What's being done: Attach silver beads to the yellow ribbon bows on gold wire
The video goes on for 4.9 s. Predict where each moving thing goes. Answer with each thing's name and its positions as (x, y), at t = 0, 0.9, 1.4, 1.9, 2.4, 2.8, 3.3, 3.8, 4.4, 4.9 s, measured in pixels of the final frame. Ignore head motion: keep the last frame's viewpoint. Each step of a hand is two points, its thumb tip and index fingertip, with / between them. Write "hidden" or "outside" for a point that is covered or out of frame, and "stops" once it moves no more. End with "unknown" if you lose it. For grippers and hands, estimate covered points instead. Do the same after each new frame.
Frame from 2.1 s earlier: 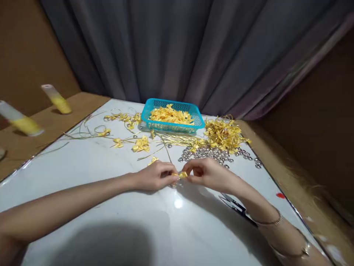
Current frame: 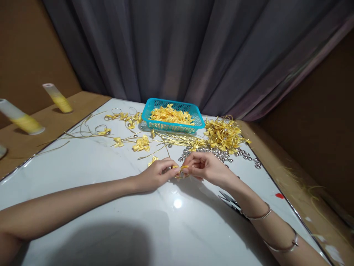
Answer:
yellow ribbon bow with gold wire: (181, 168) (179, 165) (179, 165) (181, 169) (183, 174) (184, 177) (184, 178) (182, 175) (180, 168) (179, 170)
left hand: (179, 169)/(180, 177) (177, 165)/(175, 174) (177, 165)/(175, 174) (178, 171)/(175, 180) (179, 176)/(174, 184) (179, 180)/(176, 186) (179, 181)/(176, 188) (178, 178)/(175, 184) (177, 174)/(175, 177) (178, 173)/(175, 178)
right hand: (183, 171)/(186, 171) (216, 163)/(215, 159) (204, 164)/(200, 157) (192, 167)/(187, 165) (188, 165)/(187, 164) (187, 166)/(187, 161) (186, 169)/(186, 162) (185, 170)/(184, 164) (184, 168)/(189, 171) (186, 170)/(181, 177)

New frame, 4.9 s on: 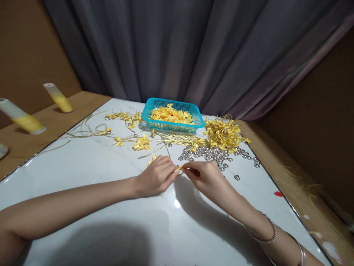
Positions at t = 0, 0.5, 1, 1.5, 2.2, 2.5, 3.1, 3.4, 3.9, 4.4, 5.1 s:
left hand: (178, 172)/(175, 177) (178, 173)/(176, 178) (178, 173)/(175, 177) (178, 173)/(175, 178) (178, 174)/(175, 179) (178, 173)/(175, 179) (178, 171)/(175, 176) (178, 171)/(175, 175) (176, 170)/(176, 172) (176, 167)/(176, 170) (176, 170)/(176, 174)
right hand: (186, 169)/(181, 176) (185, 172)/(189, 187) (190, 173)/(188, 179) (200, 162)/(203, 173) (187, 162)/(188, 173) (183, 165)/(183, 174) (178, 164)/(184, 162) (181, 158)/(187, 159) (186, 162)/(184, 166) (189, 160)/(188, 162) (181, 164)/(185, 168)

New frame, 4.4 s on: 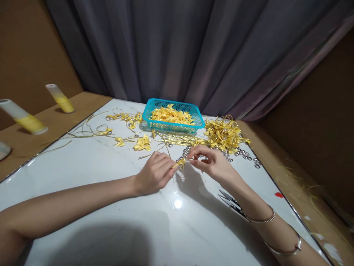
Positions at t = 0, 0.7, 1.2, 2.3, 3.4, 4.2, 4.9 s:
yellow ribbon bow with gold wire: (180, 163) (177, 167) (181, 162) (183, 172) (180, 167) (179, 165) (181, 173)
left hand: (176, 167)/(177, 169) (177, 169)/(176, 174) (179, 162)/(177, 172) (180, 171)/(176, 181) (177, 167)/(174, 175) (177, 165)/(174, 174) (178, 175)/(174, 182)
right hand: (190, 160)/(189, 162) (181, 164)/(185, 168) (213, 144)/(213, 146) (217, 158)/(212, 158) (230, 130)/(227, 131) unknown

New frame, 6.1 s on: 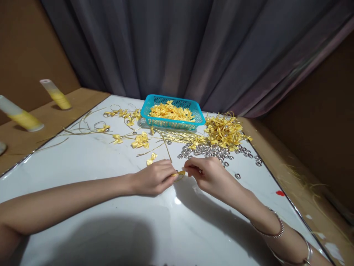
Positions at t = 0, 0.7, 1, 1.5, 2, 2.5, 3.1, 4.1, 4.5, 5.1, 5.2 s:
yellow ribbon bow with gold wire: (181, 174) (181, 173) (181, 174) (181, 176) (179, 169) (177, 162) stops
left hand: (176, 176)/(172, 184) (177, 177)/(172, 184) (177, 177)/(172, 184) (177, 179)/(173, 185) (176, 174)/(174, 179) (173, 168)/(172, 173) (173, 166)/(171, 172) stops
right hand: (191, 169)/(186, 174) (188, 167)/(186, 172) (187, 168)/(185, 172) (186, 170)/(184, 175) (182, 162)/(181, 164) (182, 167)/(181, 173) (184, 166)/(182, 167) (184, 165)/(181, 165) (184, 166)/(180, 170) (202, 180)/(202, 193) (204, 180)/(205, 195)

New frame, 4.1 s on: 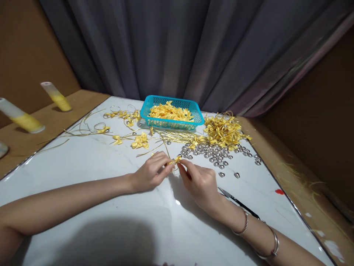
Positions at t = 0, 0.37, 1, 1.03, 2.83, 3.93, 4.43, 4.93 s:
yellow ribbon bow with gold wire: (176, 160) (177, 160) (175, 159) (175, 159) (172, 151) (179, 162) (180, 165) (179, 166)
left hand: (173, 165)/(171, 172) (173, 165)/(171, 171) (171, 164)/(171, 170) (171, 164)/(171, 170) (169, 153)/(170, 160) (174, 164)/(175, 173) (176, 167)/(176, 176) (177, 168)/(176, 178)
right hand: (183, 164)/(180, 164) (184, 165)/(179, 169) (201, 178)/(201, 191) (203, 179)/(204, 193) (250, 224)/(244, 210) (185, 170)/(186, 169) (189, 170)/(185, 171) (188, 171)/(183, 171)

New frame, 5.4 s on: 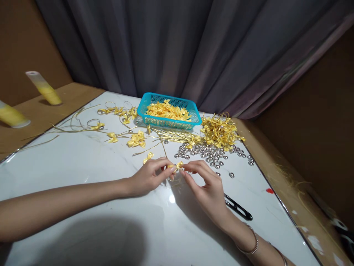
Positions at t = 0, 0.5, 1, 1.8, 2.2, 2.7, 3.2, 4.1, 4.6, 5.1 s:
yellow ribbon bow with gold wire: (178, 166) (177, 168) (178, 168) (178, 169) (177, 163) (177, 168) (177, 165) (177, 166) (175, 159) (177, 154)
left hand: (175, 168)/(174, 178) (175, 170)/(174, 179) (175, 169)/(174, 180) (176, 169)/(175, 180) (174, 166)/(174, 175) (173, 172)/(173, 178) (173, 169)/(174, 175) (174, 167)/(172, 177) (172, 162)/(171, 171) (171, 159)/(173, 169)
right hand: (186, 171)/(181, 170) (183, 171)/(181, 170) (186, 172)/(184, 174) (185, 172)/(181, 170) (181, 176)/(182, 177) (179, 179)/(173, 183) (172, 179)/(172, 177) (179, 175)/(182, 175) (219, 195)/(213, 183) (200, 166)/(185, 163)

